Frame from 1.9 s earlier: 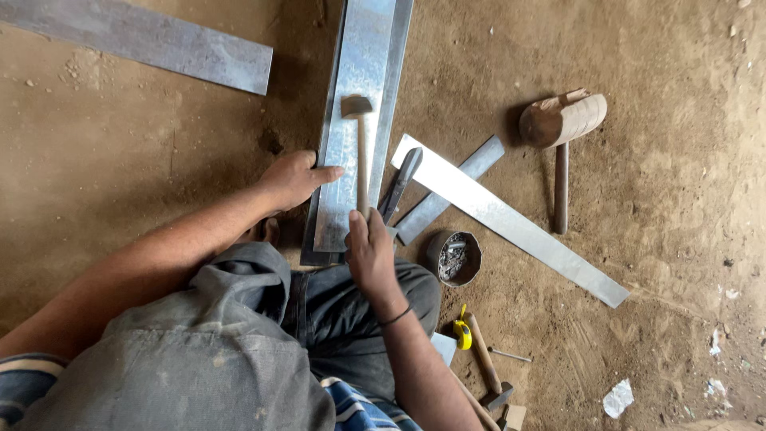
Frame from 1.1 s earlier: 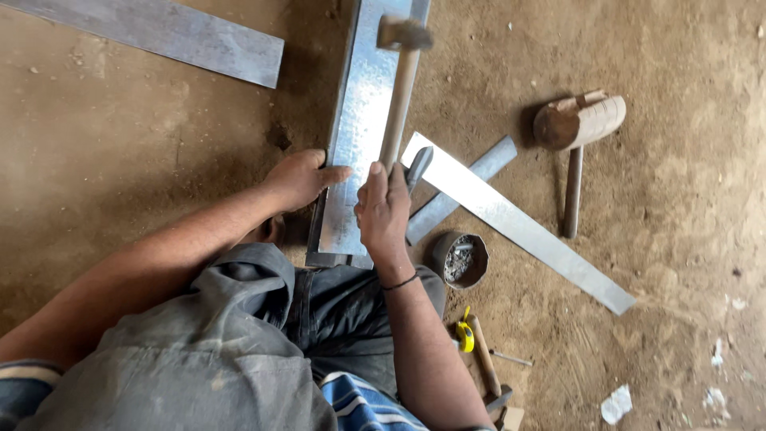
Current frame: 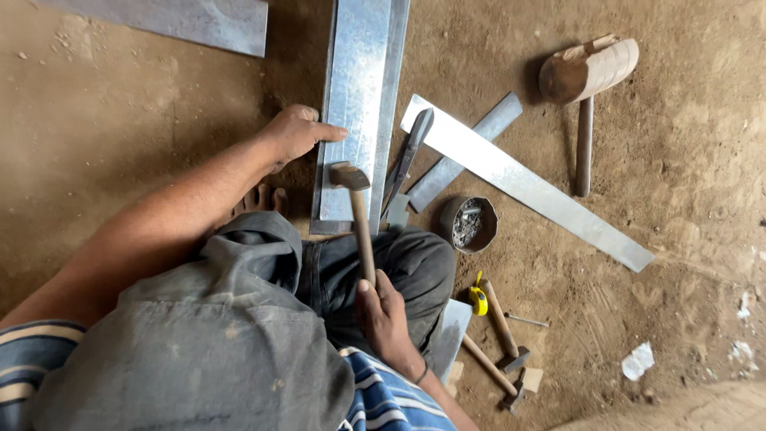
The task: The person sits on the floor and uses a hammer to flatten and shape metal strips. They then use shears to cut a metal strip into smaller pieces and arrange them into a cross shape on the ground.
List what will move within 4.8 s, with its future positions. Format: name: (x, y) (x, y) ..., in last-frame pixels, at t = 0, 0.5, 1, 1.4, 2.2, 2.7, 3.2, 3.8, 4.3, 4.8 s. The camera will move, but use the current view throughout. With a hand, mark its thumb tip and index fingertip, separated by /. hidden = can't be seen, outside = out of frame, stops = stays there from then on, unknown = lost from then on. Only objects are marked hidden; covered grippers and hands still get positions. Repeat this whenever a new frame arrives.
small wooden-handled hammer: (361, 227) (394, 213) (349, 209) (367, 213) (382, 266) (427, 234) (393, 222) (416, 120) (412, 61) (380, 101)
long galvanized metal strip: (357, 84) (356, 87) (357, 79) (357, 85) (356, 80) (353, 91) (352, 78) (354, 65) stops
left hand: (348, 134)/(333, 141) (344, 129)/(328, 125) (348, 131)/(329, 124) (347, 129)/(327, 120) (343, 130)/(330, 122) (339, 132)/(329, 128) (336, 137)/(330, 129) (339, 139)/(334, 130) (339, 142)/(328, 134) (342, 138)/(336, 126)
right hand: (365, 283)/(363, 298) (380, 265)/(372, 278) (357, 267)/(360, 287) (374, 272)/(370, 288) (387, 311)/(382, 318) (407, 282)/(393, 295) (388, 276)/(380, 289) (404, 168)/(393, 190) (401, 108)/(395, 134) (373, 154)/(366, 175)

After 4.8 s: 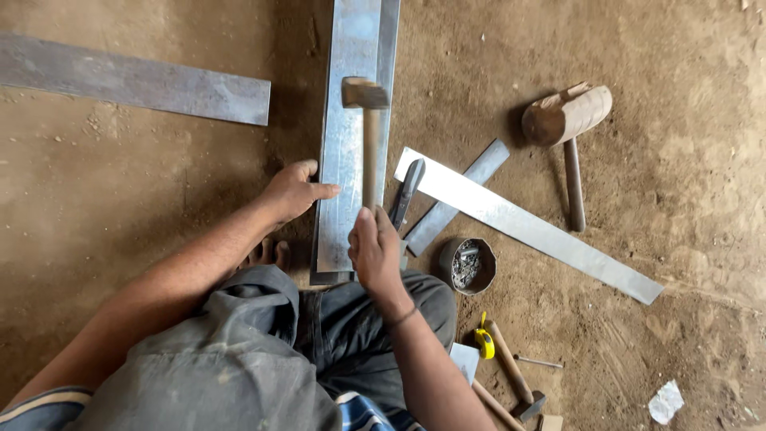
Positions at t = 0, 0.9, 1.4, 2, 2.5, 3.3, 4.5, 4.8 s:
small wooden-handled hammer: (371, 156) (367, 198) (374, 186) (381, 200) (404, 258) (387, 255) stops
long galvanized metal strip: (348, 126) (350, 120) (349, 139) (349, 102) (301, 56) (233, 138) (297, 75) (287, 80)
left hand: (339, 189)/(333, 178) (341, 189)/(338, 180) (339, 190)/(335, 181) (338, 189)/(335, 182) (242, 151)/(240, 162) (239, 171)/(261, 210) (319, 102)/(291, 83) (311, 88)/(298, 67)
right hand: (367, 203)/(361, 223) (367, 244)/(362, 262) (369, 239)/(364, 258) (373, 248)/(371, 262) (387, 291)/(389, 308) (379, 290)/(384, 308) (388, 289)/(388, 303) (387, 292)/(388, 306)

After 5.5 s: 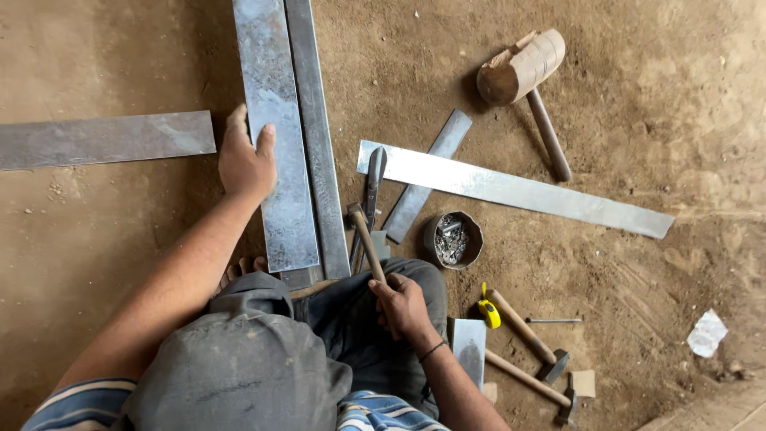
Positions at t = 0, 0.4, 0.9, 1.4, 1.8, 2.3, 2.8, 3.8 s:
small wooden-handled hammer: (371, 251) (380, 257) (365, 194) (365, 187) (333, 155) (331, 102) (376, 192) (363, 285)
long galvanized metal strip: (273, 114) (287, 110) (287, 120) (284, 121) (285, 118) (286, 115) (289, 134) (287, 135)
left hand: (274, 119)/(243, 95) (318, 206)/(285, 124) (311, 248)/(288, 145) (308, 247)/(285, 146) (310, 248)/(286, 147) (313, 244)/(289, 145) (310, 245)/(288, 142) (304, 244)/(283, 141)
right hand: (373, 282)/(379, 296) (372, 296)/(384, 301) (374, 237)/(367, 254) (366, 228)/(361, 250) (345, 190)/(345, 214) (339, 137)/(336, 162) (378, 246)/(372, 264) (378, 320)/(377, 336)

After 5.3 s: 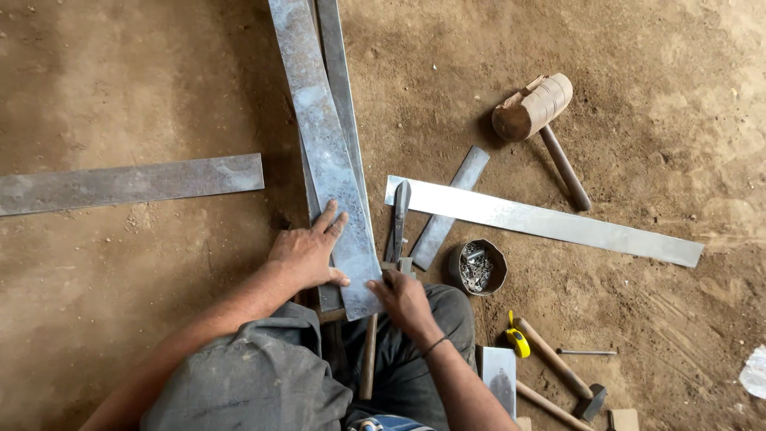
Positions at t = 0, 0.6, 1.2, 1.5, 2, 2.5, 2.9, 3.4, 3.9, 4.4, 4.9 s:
small wooden-handled hammer: (371, 335) (371, 335) (371, 335) (371, 335) (371, 335) (371, 335) (371, 335) (371, 335) (371, 335) (371, 335) (382, 294)
long galvanized metal strip: (321, 138) (378, 218) (438, 255) (437, 252) (410, 285) (317, 252) (332, 244) (306, 216) (318, 163) (327, 194) (336, 202)
left hand: (343, 289)/(340, 214) (315, 221)/(346, 148) (283, 158)/(286, 144) (276, 179)/(262, 180) (318, 253)/(296, 235) (207, 216)/(210, 204) (320, 247)/(319, 236) (240, 179)/(247, 180) (229, 102)/(163, 60) (336, 203)/(288, 150) (323, 206)/(351, 178)
right hand: (370, 284)/(382, 286) (438, 331)/(470, 289) (495, 291)/(507, 299) (483, 293)/(495, 314) (446, 298)/(464, 318) (481, 343)/(492, 335) (514, 344)/(532, 345) (457, 347)/(484, 336) (382, 315)/(426, 295) (356, 323)/(391, 289) (374, 308)/(371, 297)

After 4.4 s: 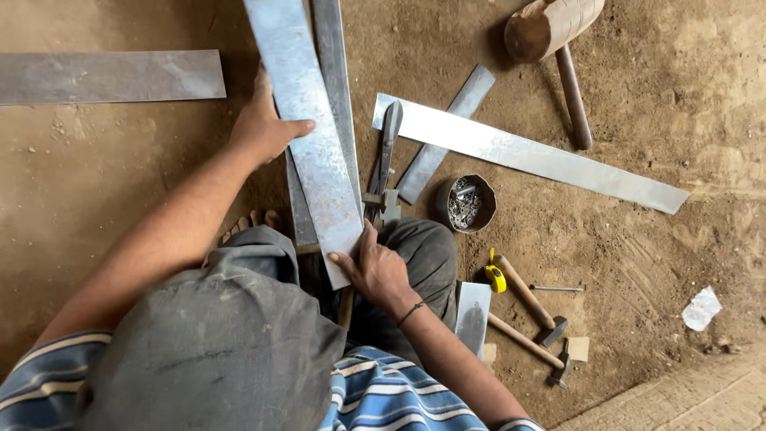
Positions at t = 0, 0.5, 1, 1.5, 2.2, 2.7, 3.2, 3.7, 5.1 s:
small wooden-handled hammer: (356, 269) (365, 230) (364, 235) (413, 199) (402, 176) (417, 180) (393, 189) (384, 196) (382, 168)
long galvanized metal strip: (305, 114) (316, 125) (313, 128) (334, 125) (333, 112) (330, 141) (327, 136) (329, 146) (326, 137)
left hand: (316, 126)/(257, 54) (301, 129)/(334, 96) (313, 132)/(308, 76) (341, 145)/(322, 58) (345, 140)/(331, 57) (331, 177)/(318, 88) (331, 180)/(317, 94) stops
right hand: (336, 257)/(374, 224) (355, 242)/(352, 230) (349, 233)/(348, 222) (406, 210)/(402, 207) (385, 204)/(393, 206) (412, 213)/(400, 229) (397, 220)/(388, 239) (386, 227)/(382, 246) (381, 203)/(376, 219)

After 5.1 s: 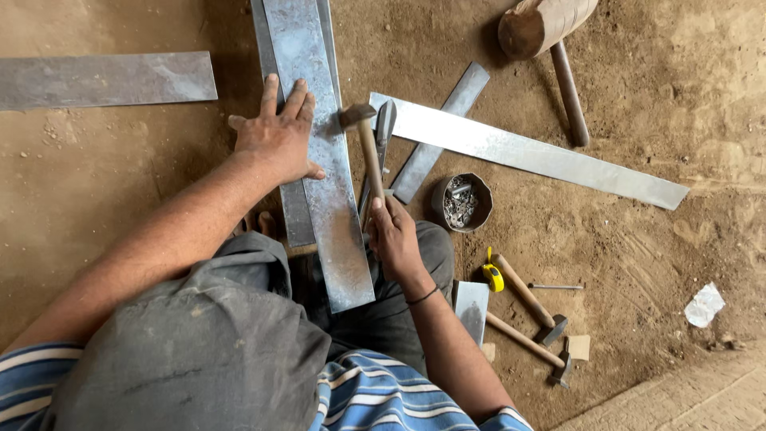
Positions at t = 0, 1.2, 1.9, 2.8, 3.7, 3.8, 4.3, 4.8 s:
small wooden-handled hammer: (372, 168) (394, 146) (412, 185) (389, 208) (418, 239) (414, 243) (390, 249) (427, 235)
long galvanized metal strip: (318, 138) (328, 123) (325, 128) (323, 138) (318, 129) (319, 129) (317, 130) (322, 124)
left hand: (323, 184)/(310, 97) (328, 170)/(328, 82) (326, 166)/(325, 77) (321, 166)/(321, 75) (317, 161)/(320, 77) (310, 162)/(350, 107) (331, 215)/(350, 187) (335, 222)/(342, 135)
right hand: (375, 202)/(370, 219) (395, 164)/(390, 178) (412, 203)/(404, 217) (393, 228)/(391, 244) (423, 255)/(411, 269) (417, 259)/(406, 273) (383, 267)/(386, 275) (416, 251)/(412, 258)

